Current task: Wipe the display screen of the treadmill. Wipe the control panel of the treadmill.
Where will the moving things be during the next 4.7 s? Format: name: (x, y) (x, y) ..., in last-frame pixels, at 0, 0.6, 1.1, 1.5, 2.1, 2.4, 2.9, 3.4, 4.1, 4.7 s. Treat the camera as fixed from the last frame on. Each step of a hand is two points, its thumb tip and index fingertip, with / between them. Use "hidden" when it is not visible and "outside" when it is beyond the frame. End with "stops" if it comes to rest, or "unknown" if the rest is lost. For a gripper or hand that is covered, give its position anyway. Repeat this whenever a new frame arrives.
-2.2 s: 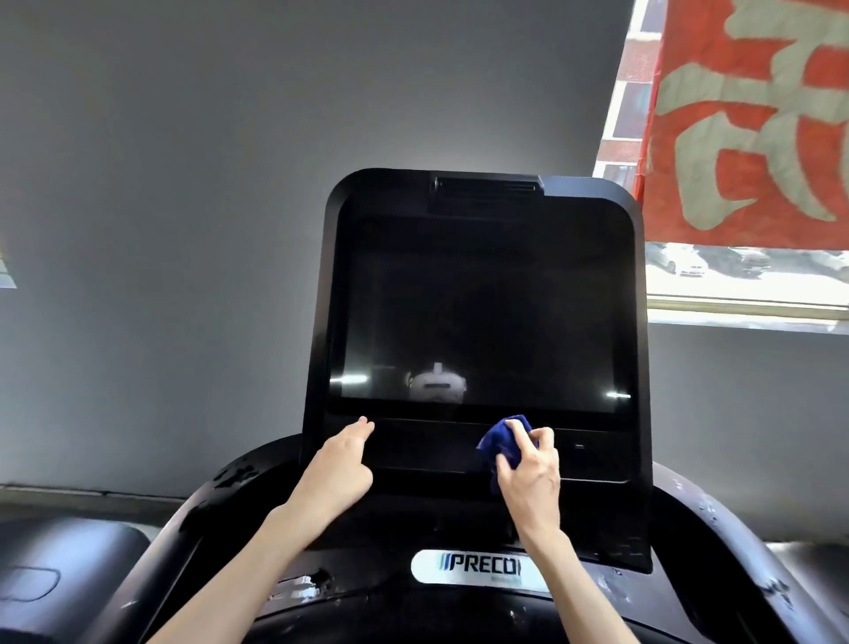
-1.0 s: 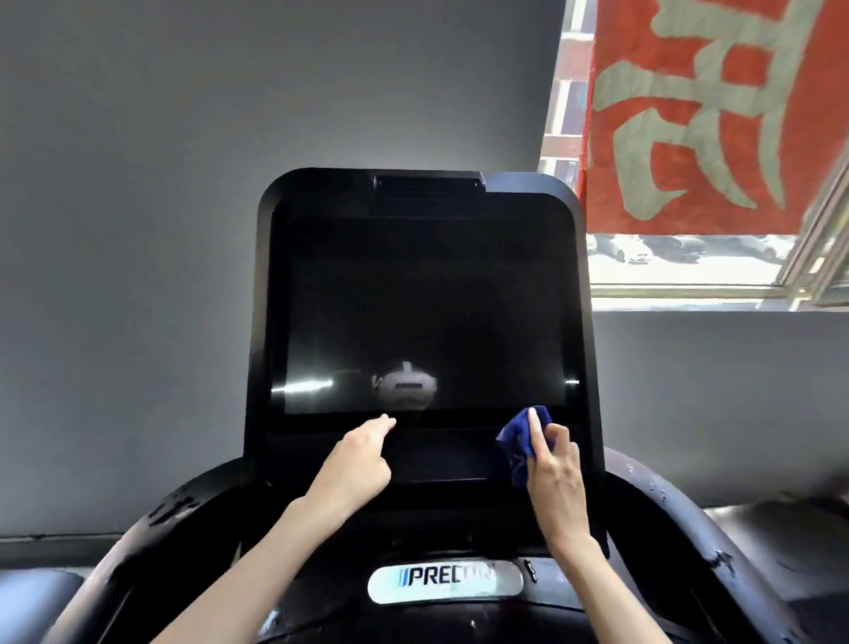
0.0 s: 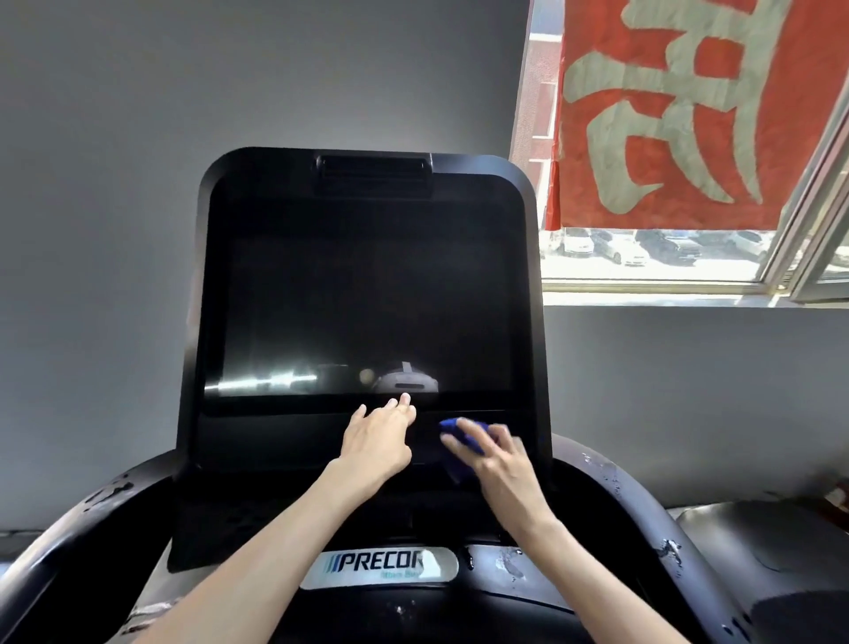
blue cleaning cloth: (462, 444) (522, 367) (527, 391) (525, 372) (507, 514) (442, 524) (421, 542) (423, 549) (438, 544) (455, 612)
left hand: (386, 438)/(414, 396) (407, 442)/(411, 393) (403, 445)/(409, 394) (399, 449)/(410, 396) (385, 471)/(412, 432) (371, 524)/(401, 501) (346, 562)/(368, 540) (357, 555)/(368, 545) (352, 554)/(370, 551) (311, 598)/(329, 566)
right hand: (474, 464)/(447, 437) (545, 389)/(532, 340) (545, 418)/(529, 379) (539, 396)/(525, 361) (514, 549)/(509, 512) (459, 528)/(443, 499) (429, 553)/(432, 545) (414, 558)/(431, 559) (437, 552)/(439, 514) (453, 622)/(451, 580)

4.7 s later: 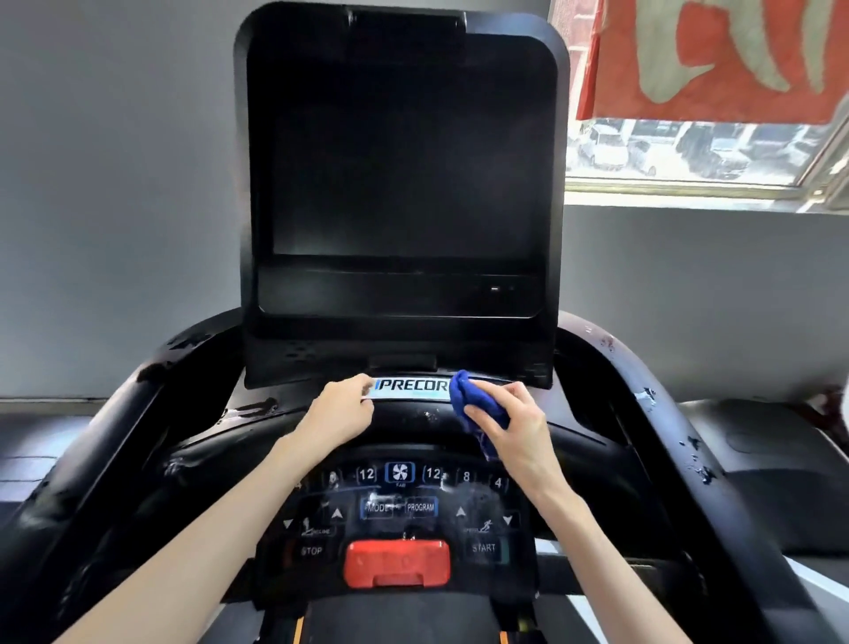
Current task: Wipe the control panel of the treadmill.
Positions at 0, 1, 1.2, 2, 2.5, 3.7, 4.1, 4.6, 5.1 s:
blue cleaning cloth: (472, 404) (384, 484) (349, 482) (300, 464) (253, 533) (352, 453) (503, 448) (451, 499) (410, 530)
left hand: (361, 400)/(372, 385) (236, 552)/(272, 465) (236, 543)/(272, 471) (188, 568)/(234, 521) (187, 589)/(225, 548) (275, 506)/(294, 467) (270, 498)/(299, 454) (272, 505)/(295, 462) (279, 517)/(293, 467)
right hand: (470, 410)/(470, 384) (402, 509)/(384, 478) (363, 525)/(349, 482) (319, 488)/(295, 460) (277, 566)/(248, 539) (362, 471)/(360, 444) (512, 455)/(520, 445) (445, 539)/(451, 501) (421, 562)/(401, 531)

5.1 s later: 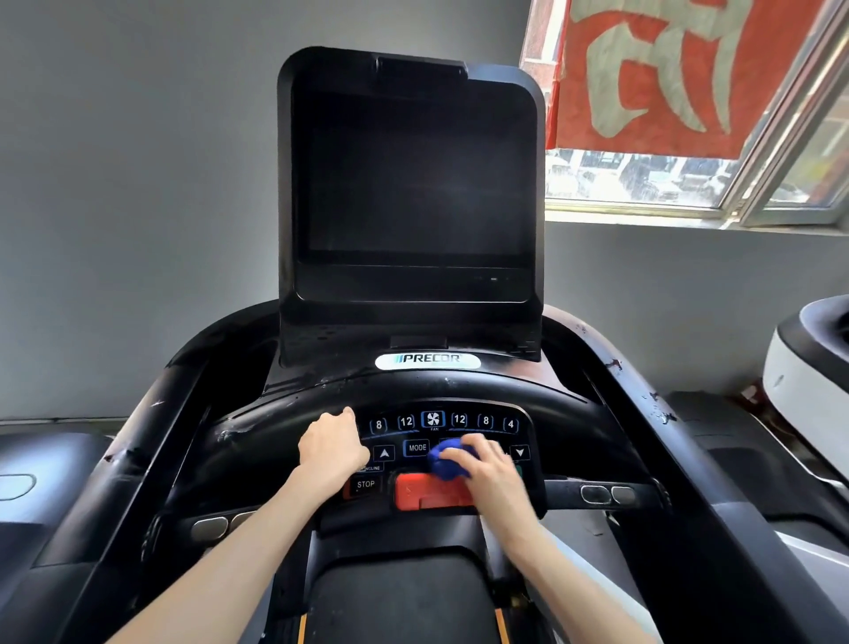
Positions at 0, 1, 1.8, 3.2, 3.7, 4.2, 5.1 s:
blue cleaning cloth: (448, 458) (415, 421) (402, 414) (315, 428) (320, 420) (500, 397) (538, 482)
left hand: (344, 451)/(346, 416) (336, 447)/(345, 411) (283, 463)/(319, 423) (236, 488)/(280, 460) (259, 477)/(294, 441) (339, 449)/(351, 399) (340, 451)/(354, 403)
right hand: (458, 482)/(441, 458) (404, 455)/(419, 420) (410, 450)/(410, 409) (326, 448)/(317, 433) (331, 429)/(327, 407) (504, 404)/(506, 397) (534, 496)/(547, 484)

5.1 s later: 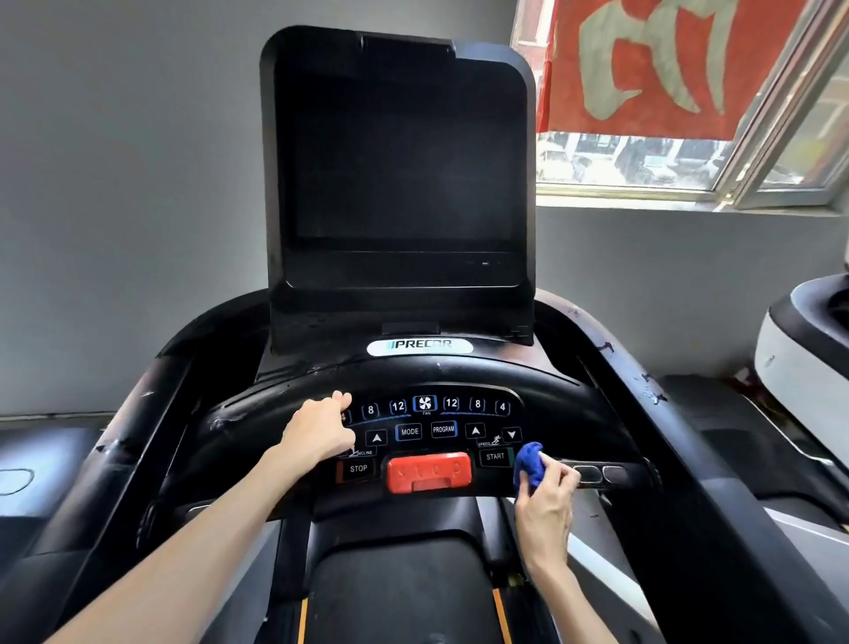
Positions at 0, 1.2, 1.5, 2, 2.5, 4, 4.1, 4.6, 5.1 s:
blue cleaning cloth: (529, 463) (444, 491) (438, 496) (431, 494) (344, 488) (338, 379) (373, 371) (462, 362) (475, 375)
left hand: (332, 436)/(346, 389) (291, 475)/(307, 410) (270, 489)/(290, 430) (275, 498)/(300, 442) (234, 514)/(261, 462) (252, 426)/(270, 387) (273, 416)/(295, 382) (314, 406)/(341, 393) (319, 402)/(354, 394)
right hand: (525, 477)/(539, 465) (439, 504)/(448, 494) (436, 514)/(437, 495) (431, 538)/(426, 502) (344, 507)/(347, 498) (341, 377)/(346, 375) (376, 369)/(379, 369) (458, 367)/(462, 370) (474, 370)/(480, 377)

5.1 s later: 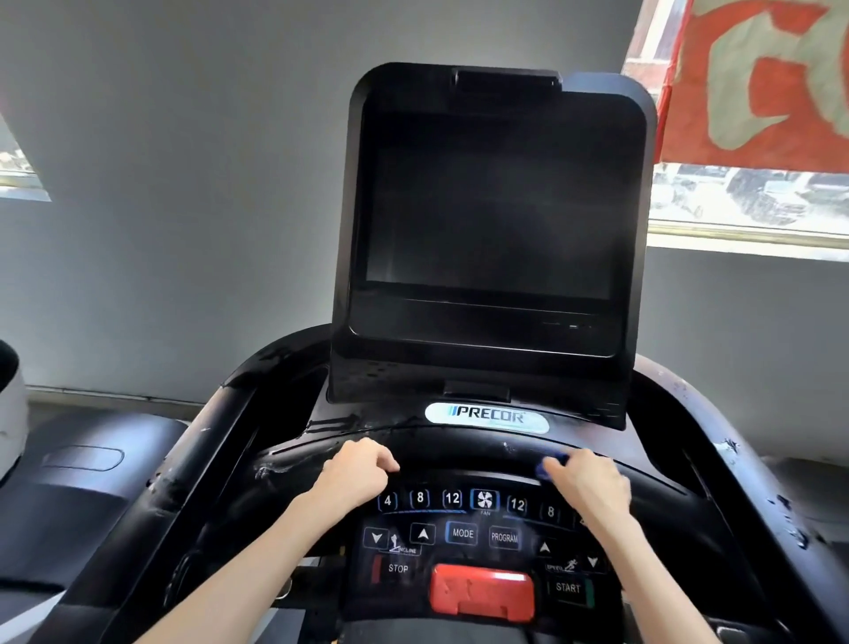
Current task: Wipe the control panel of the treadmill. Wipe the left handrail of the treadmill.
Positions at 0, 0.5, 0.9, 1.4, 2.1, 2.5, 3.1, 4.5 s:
blue cleaning cloth: (549, 467) (436, 451) (504, 458) (358, 368) (230, 376) (240, 358) (257, 350) (224, 378)
left hand: (364, 478)/(404, 474) (377, 466)/(401, 469) (373, 460)/(397, 465) (271, 429)/(275, 409) (233, 414)/(215, 399) (231, 409)/(221, 397) (236, 395)/(224, 385) (191, 421)/(207, 419)
right hand: (548, 463)/(556, 470) (442, 452)/(445, 451) (507, 457)/(504, 460) (365, 365)/(352, 365) (226, 384)/(226, 370) (243, 360)/(241, 361) (265, 357)/(263, 347) (228, 380)/(225, 374)

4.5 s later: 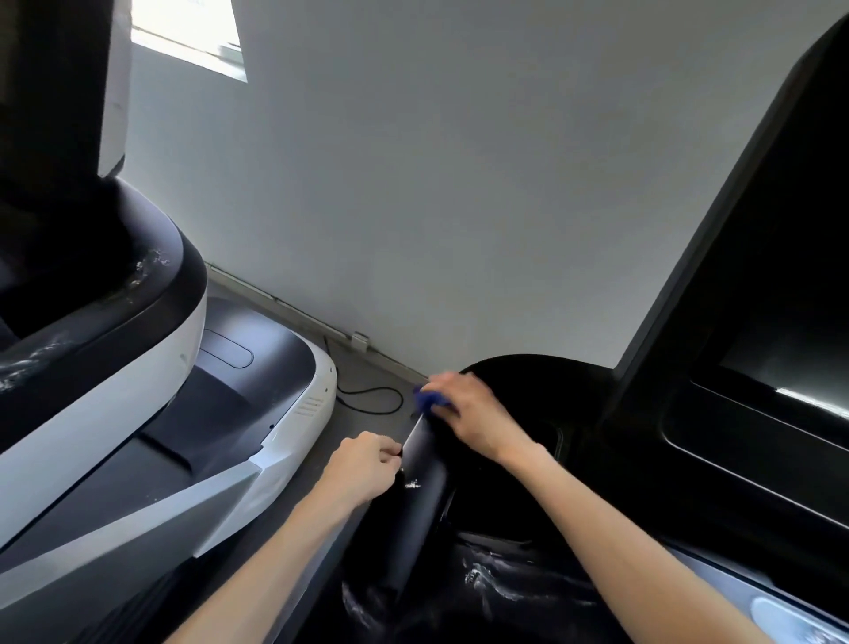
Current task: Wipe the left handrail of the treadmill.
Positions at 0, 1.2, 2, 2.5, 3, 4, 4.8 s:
blue cleaning cloth: (430, 400) (417, 417) (386, 465) (372, 464) (310, 553) outside (372, 517)
left hand: (392, 456)/(405, 453) (304, 541)/(325, 530) (260, 638)/(278, 593) outside outside outside outside
right hand: (437, 407)/(430, 393) (416, 420)/(413, 410) (396, 470)/(385, 450) (368, 456)/(379, 448) (299, 549)/(310, 532) outside (381, 535)/(372, 499)

